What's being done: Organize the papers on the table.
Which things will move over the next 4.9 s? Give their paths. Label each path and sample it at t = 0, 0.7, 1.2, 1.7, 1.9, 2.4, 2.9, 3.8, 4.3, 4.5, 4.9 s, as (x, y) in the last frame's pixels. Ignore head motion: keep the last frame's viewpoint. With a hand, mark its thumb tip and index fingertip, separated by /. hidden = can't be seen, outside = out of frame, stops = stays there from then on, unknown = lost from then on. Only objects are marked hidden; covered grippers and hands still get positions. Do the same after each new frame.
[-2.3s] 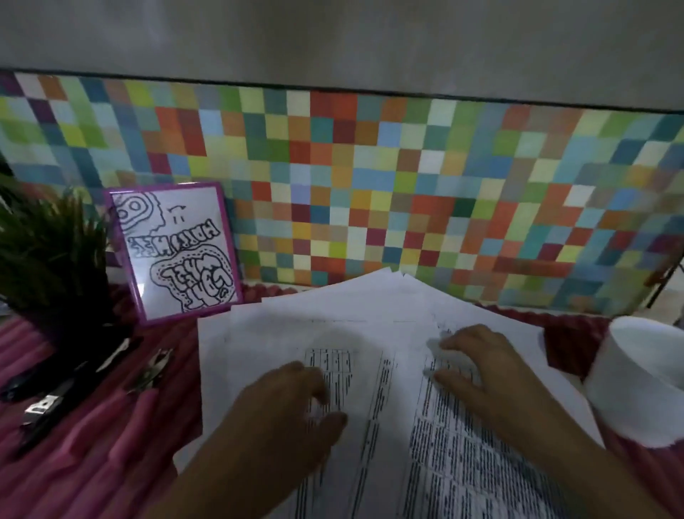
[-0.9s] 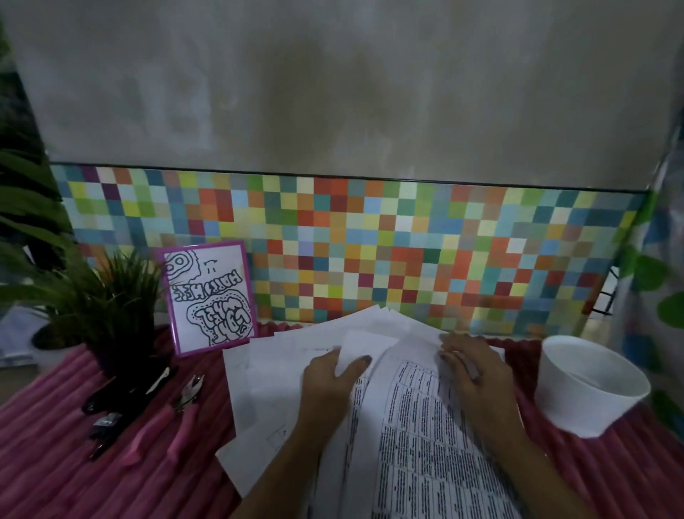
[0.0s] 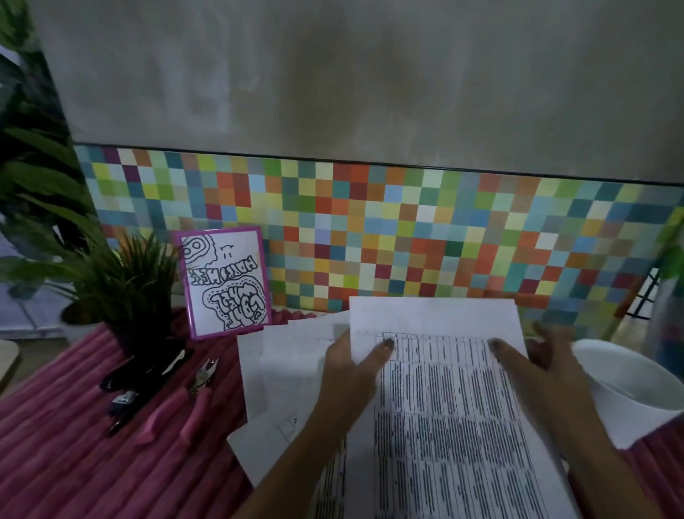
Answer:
stack of printed white papers: (449, 428) (429, 434) (430, 418) (434, 429) (429, 430) (409, 417) (438, 393) (419, 421) (415, 410) (422, 397) (443, 412)
left hand: (387, 342)/(389, 333) (362, 364)/(351, 380) (360, 359)/(337, 310) (326, 360)/(305, 351) (326, 360)/(305, 346) (332, 326)/(335, 333) (366, 337)/(363, 343) (336, 360)/(307, 327) (370, 359)/(364, 338) (370, 349)/(369, 324) (351, 354)/(342, 340)
right hand: (493, 342)/(513, 326) (460, 415)/(458, 388) (457, 397)/(457, 369) (466, 403)/(465, 384) (459, 404)/(458, 384) (445, 395)/(450, 362) (478, 368)/(482, 352) (458, 409)/(456, 388) (456, 388)/(461, 357) (463, 371)/(466, 354) (487, 394)/(479, 377)

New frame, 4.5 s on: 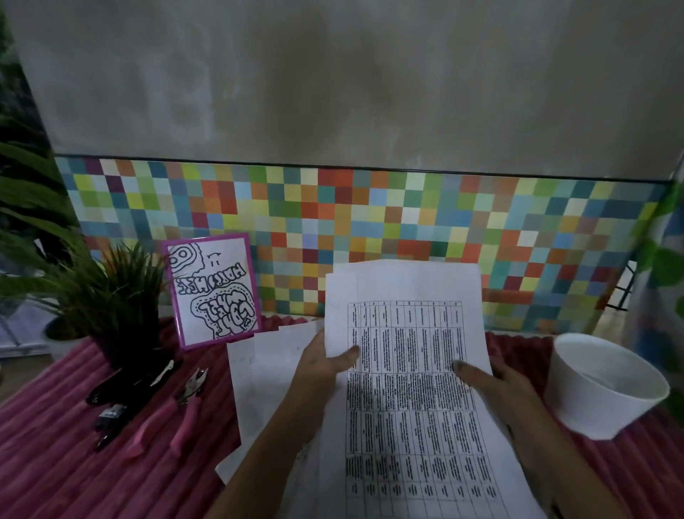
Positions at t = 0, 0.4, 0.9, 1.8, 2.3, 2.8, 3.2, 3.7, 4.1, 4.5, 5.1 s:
stack of printed white papers: (411, 396) (434, 410) (420, 378) (438, 302) (480, 328) (391, 396) (411, 362) (445, 429) (427, 428) (433, 400) (420, 390)
left hand: (359, 350)/(358, 325) (341, 357)/(332, 344) (378, 350)/(374, 330) (369, 324)/(358, 308) (365, 401)/(329, 370) (327, 335)/(321, 345) (365, 333)/(355, 312) (336, 394)/(301, 369) (320, 343)/(348, 328) (303, 307)/(319, 308) (372, 357)/(359, 320)
right hand: (451, 369)/(453, 352) (475, 390)/(468, 374) (463, 369)/(467, 347) (498, 321)/(496, 316) (523, 336)/(522, 326) (440, 403)/(433, 386) (450, 367)/(456, 343) (488, 408)/(477, 399) (478, 417)/(469, 407) (472, 386)/(466, 358) (469, 390)/(456, 351)

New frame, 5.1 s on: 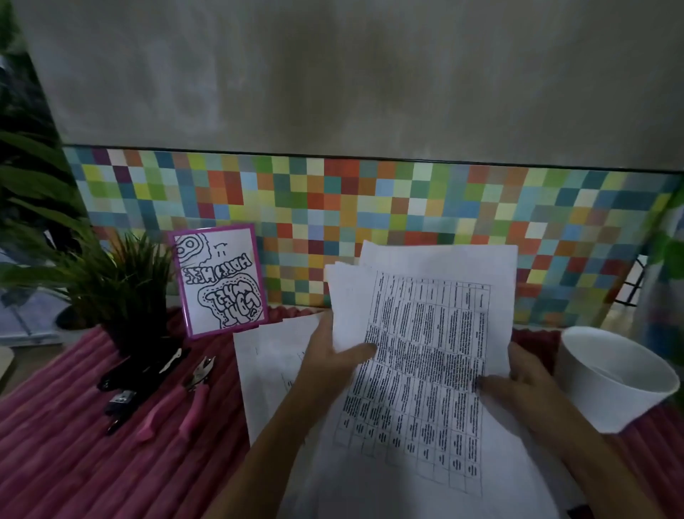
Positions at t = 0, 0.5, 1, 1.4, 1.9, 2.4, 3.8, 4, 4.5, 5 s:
stack of printed white papers: (425, 380) (457, 268) (444, 307) (456, 345) (405, 419) (413, 409) (413, 388) (423, 344) (433, 262) (419, 289)
left hand: (378, 346)/(365, 310) (374, 303)/(353, 268) (376, 308)/(363, 297) (378, 318)/(378, 338) (353, 356)/(305, 342) (363, 368)/(344, 317) (364, 347)/(352, 314) (374, 310)/(357, 277) (377, 279)/(328, 243) (348, 292)/(326, 273)
right hand: (475, 381)/(462, 342) (529, 305)/(539, 270) (518, 309)/(537, 344) (525, 306)/(516, 300) (449, 400)/(448, 389) (456, 384)/(456, 362) (456, 375)/(459, 351) (479, 346)/(486, 302) (488, 311)/(512, 264) (480, 308)/(489, 295)

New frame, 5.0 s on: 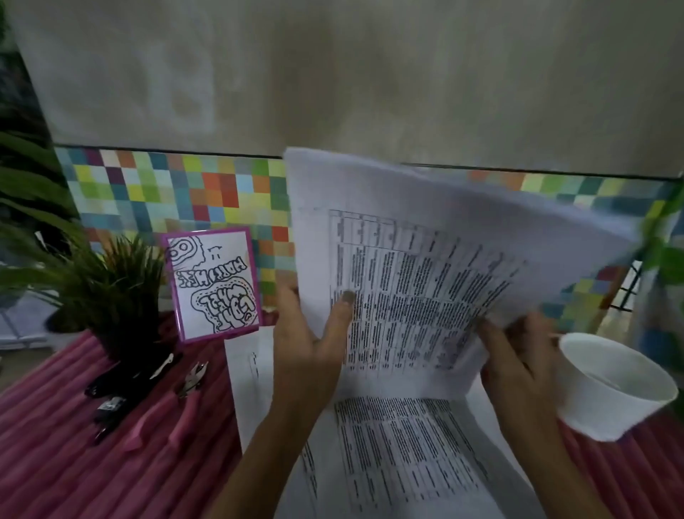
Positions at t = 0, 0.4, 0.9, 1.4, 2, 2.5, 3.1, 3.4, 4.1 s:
stack of printed white papers: (417, 294) (463, 326) (405, 412) (418, 384) (424, 396) (466, 393) (436, 427) (438, 416) (432, 424)
left hand: (344, 297)/(322, 277) (342, 309)/(354, 314) (327, 363)/(331, 361) (340, 330)/(327, 312) (363, 331)/(347, 319) (319, 381)/(275, 353) (348, 349)/(340, 393) (387, 374)/(372, 339) (312, 367)/(284, 353)
right hand: (478, 315)/(487, 301) (542, 319)/(539, 324) (446, 389)/(461, 392) (466, 372)/(468, 344) (472, 384)/(468, 339) (520, 369)/(518, 341) (482, 412)/(473, 396) (483, 399)/(473, 372) (470, 408)/(462, 392)

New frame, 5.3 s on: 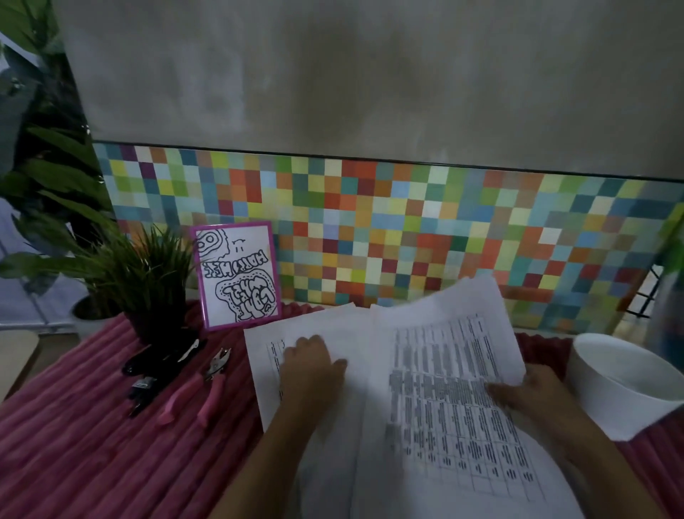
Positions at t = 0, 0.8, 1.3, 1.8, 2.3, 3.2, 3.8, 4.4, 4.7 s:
stack of printed white papers: (449, 401) (439, 389) (439, 282) (435, 292) (431, 295) (389, 395) (413, 377) (455, 406) (453, 395)
left hand: (349, 352)/(324, 343) (361, 319)/(361, 308) (371, 284)/(350, 259) (385, 292)/(353, 251) (377, 300)/(372, 282) (331, 334)/(302, 341) (366, 363)/(366, 340) (357, 371)/(330, 340) (359, 350)/(354, 334)
right hand: (485, 388)/(480, 377) (479, 378)/(473, 347) (512, 314)/(507, 286) (500, 319)/(501, 294) (484, 335)/(479, 314) (443, 390)/(440, 386) (448, 384)/(453, 362) (498, 391)/(493, 373) (493, 388)/(485, 366)

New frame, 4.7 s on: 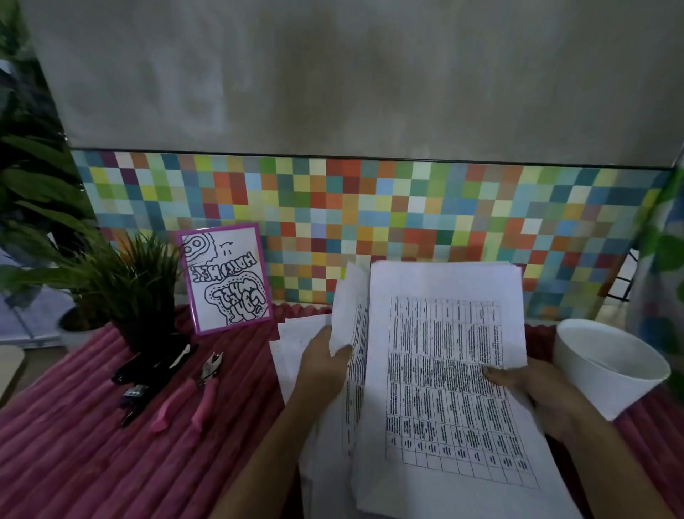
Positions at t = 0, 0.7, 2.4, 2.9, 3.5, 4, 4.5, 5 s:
stack of printed white papers: (444, 385) (434, 367) (436, 367) (473, 248) (442, 301) (457, 300) (409, 397) (413, 401)
left hand: (351, 347)/(346, 332) (356, 330)/(349, 307) (391, 332)/(376, 323) (409, 265)/(394, 230) (391, 320)/(366, 289) (357, 310)/(367, 325) (316, 369)/(310, 350) (365, 363)/(318, 342)
right hand: (482, 377)/(474, 356) (477, 358)/(471, 332) (479, 362)/(480, 326) (523, 257)/(539, 215) (515, 340)/(496, 306) (523, 317)/(513, 301) (452, 385)/(452, 385) (450, 399)/(451, 380)

